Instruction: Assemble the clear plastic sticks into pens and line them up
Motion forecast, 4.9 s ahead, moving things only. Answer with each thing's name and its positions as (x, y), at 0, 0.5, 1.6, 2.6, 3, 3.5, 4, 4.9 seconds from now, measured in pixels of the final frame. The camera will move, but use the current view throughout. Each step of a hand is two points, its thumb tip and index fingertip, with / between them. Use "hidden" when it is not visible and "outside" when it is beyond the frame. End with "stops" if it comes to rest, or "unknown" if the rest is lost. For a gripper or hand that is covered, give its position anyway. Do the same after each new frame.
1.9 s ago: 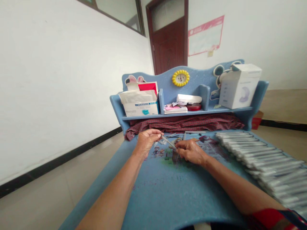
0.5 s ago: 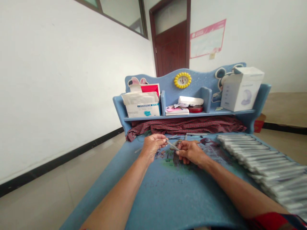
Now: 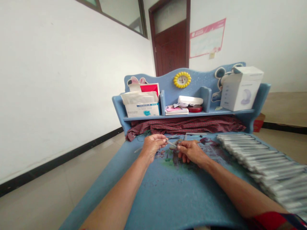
clear pen with grey grip: (174, 146) (175, 147) (175, 147) (176, 144) (178, 149) (181, 151) (196, 137) (186, 143)
clear pen cap: hidden hidden hidden hidden hidden hidden (152, 138) (164, 144)
left hand: (168, 140)/(166, 138) (168, 140)/(167, 138) (169, 141)/(168, 139) (170, 138)/(169, 138) (170, 138)/(169, 138) (170, 137)/(169, 138) (153, 137)/(154, 137) (164, 146)/(164, 139)
right hand: (176, 148)/(178, 151) (176, 151)/(179, 149) (177, 149)/(178, 151) (176, 145)/(178, 150) (176, 145)/(179, 151) (178, 149)/(179, 150) (195, 133)/(197, 126) (184, 141)/(186, 139)

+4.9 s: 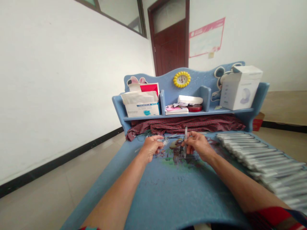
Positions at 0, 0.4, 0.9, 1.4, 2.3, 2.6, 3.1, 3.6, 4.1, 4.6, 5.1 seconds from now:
clear pen with grey grip: (186, 142) (185, 140) (184, 140) (186, 139) (178, 146) (178, 139) (194, 139) (262, 152) hidden hidden hidden
clear pen cap: (164, 143) (167, 145) (170, 144) (171, 142) hidden hidden hidden hidden hidden hidden hidden
left hand: (164, 145)/(164, 138) (168, 142)/(167, 139) (169, 142)/(167, 140) (171, 140)/(169, 142) (172, 136)/(168, 141) (172, 134)/(168, 140) (179, 137)/(178, 143) (182, 145)/(177, 149) (168, 139)/(166, 142) (157, 140)/(158, 140) (155, 144)/(158, 137)
right hand: (184, 140)/(186, 139) (183, 143)/(185, 140) (184, 142)/(186, 140) (183, 139)/(182, 139) (176, 139)/(175, 146) (175, 143)/(175, 140) (199, 144)/(194, 141) (271, 152)/(267, 154) (244, 153)/(242, 152) (190, 145)/(189, 145) (193, 139)/(193, 140)

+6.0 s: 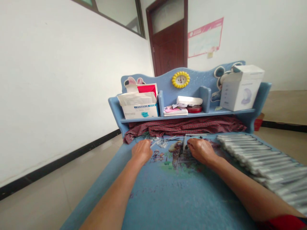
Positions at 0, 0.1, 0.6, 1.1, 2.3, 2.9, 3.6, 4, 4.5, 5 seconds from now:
clear pen barrel: (152, 146) (158, 144) (169, 147) (160, 144) (159, 143) (165, 147) (167, 149) (164, 158) (158, 145) (150, 136)
thin black ink refill: (181, 149) (181, 149) (181, 149) (173, 158) (180, 139) (186, 134) (182, 137) (175, 146) hidden hidden
left hand: (147, 149)/(151, 149) (155, 149)/(159, 148) (167, 151)/(169, 148) (158, 148)/(161, 146) (158, 147)/(161, 144) (164, 151)/(167, 148) (167, 152)/(169, 149) (168, 158)/(170, 155) (159, 148)/(161, 146) (152, 138)/(152, 135)
right hand: (190, 144)/(189, 147) (187, 145)/(186, 147) (180, 152)/(178, 151) (176, 167)/(178, 170) (182, 135)/(180, 130) (197, 127)/(200, 124) (193, 130)/(196, 128) (178, 146)/(179, 147) (186, 135)/(182, 138) (205, 144)/(204, 147)

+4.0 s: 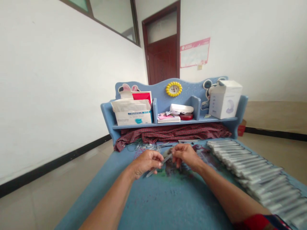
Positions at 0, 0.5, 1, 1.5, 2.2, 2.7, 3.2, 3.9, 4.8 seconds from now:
clear pen barrel: (159, 165) (153, 154) (144, 144) (159, 155) (167, 165) (168, 166) (168, 165) (168, 161) (168, 162)
small pen tip: hidden hidden (193, 147) (194, 147) (179, 159) (179, 162) (178, 163) hidden hidden
left hand: (163, 165)/(164, 162) (154, 156)/(155, 153) (146, 146)/(146, 142) (160, 156)/(160, 154) (168, 166)/(169, 164) (168, 168)/(169, 167) (168, 167)/(168, 167) (167, 164)/(166, 164) (166, 164)/(165, 164)
right hand: (172, 153)/(173, 154) (179, 142)/(176, 145) (197, 150)/(196, 153) (201, 164)/(201, 163) (181, 164)/(182, 160) (181, 168)/(181, 164) (179, 166)/(180, 163) (175, 160)/(177, 161) (172, 160)/(178, 165)

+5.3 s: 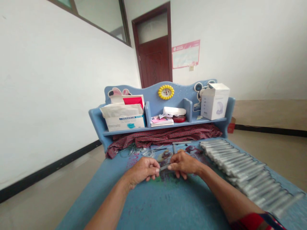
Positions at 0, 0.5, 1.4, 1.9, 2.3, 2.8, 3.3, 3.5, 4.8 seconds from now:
clear pen barrel: (163, 169) (164, 169) (167, 166) (168, 165) (168, 164) (177, 158) (171, 165) (169, 167) (164, 166)
clear pen cap: hidden hidden hidden hidden hidden (145, 155) (147, 158) (148, 160) (152, 159)
left hand: (161, 171)/(160, 171) (163, 174)/(162, 172) (166, 173)/(165, 167) (165, 173)/(163, 172) (165, 172)/(163, 172) (143, 159)/(146, 153) unknown
right hand: (167, 165)/(174, 172) (167, 164)/(176, 173) (170, 158)/(177, 169) (171, 157)/(178, 167) (169, 161)/(174, 166) (175, 156)/(178, 159) (176, 165)/(179, 167) (176, 168)/(178, 171) (166, 169)/(171, 174)

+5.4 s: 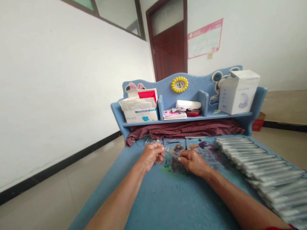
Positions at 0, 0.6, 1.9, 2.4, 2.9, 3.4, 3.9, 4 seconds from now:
clear pen barrel: (187, 144) (187, 144) (187, 144) (186, 142) (187, 154) (167, 154) (160, 142) (159, 142)
left hand: (166, 148)/(164, 149) (173, 147)/(171, 150) (174, 153)/(172, 157) (172, 154)/(170, 157) (174, 155)/(172, 158) (171, 148)/(168, 153) (158, 144)/(158, 144) (157, 145)/(159, 145)
right hand: (179, 159)/(184, 165) (175, 155)/(174, 153) unknown

